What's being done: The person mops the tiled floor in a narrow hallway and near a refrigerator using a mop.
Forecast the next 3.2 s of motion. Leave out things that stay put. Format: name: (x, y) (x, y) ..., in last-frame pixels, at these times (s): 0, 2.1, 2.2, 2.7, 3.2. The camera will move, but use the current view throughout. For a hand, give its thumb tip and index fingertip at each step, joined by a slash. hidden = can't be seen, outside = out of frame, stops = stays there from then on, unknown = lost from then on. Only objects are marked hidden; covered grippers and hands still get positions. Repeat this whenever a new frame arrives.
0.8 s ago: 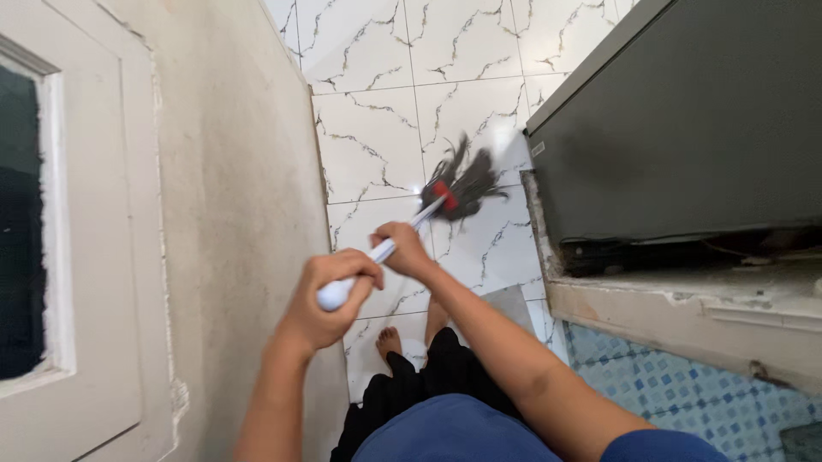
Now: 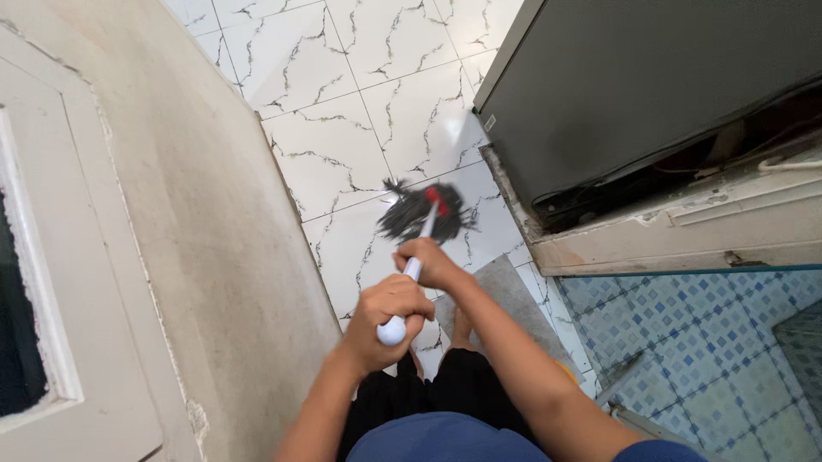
string mop with white handle: (421, 241) (388, 309) (416, 295) (472, 268) (385, 239)
left hand: (421, 321)/(426, 322) (436, 329)/(443, 327) (446, 343)/(454, 344) (428, 295)/(435, 299) (454, 288)/(454, 287)
right hand: (397, 262)/(409, 267) (373, 297)/(361, 296) (388, 306)/(387, 302) (422, 276)/(425, 273) (357, 248)/(375, 262)

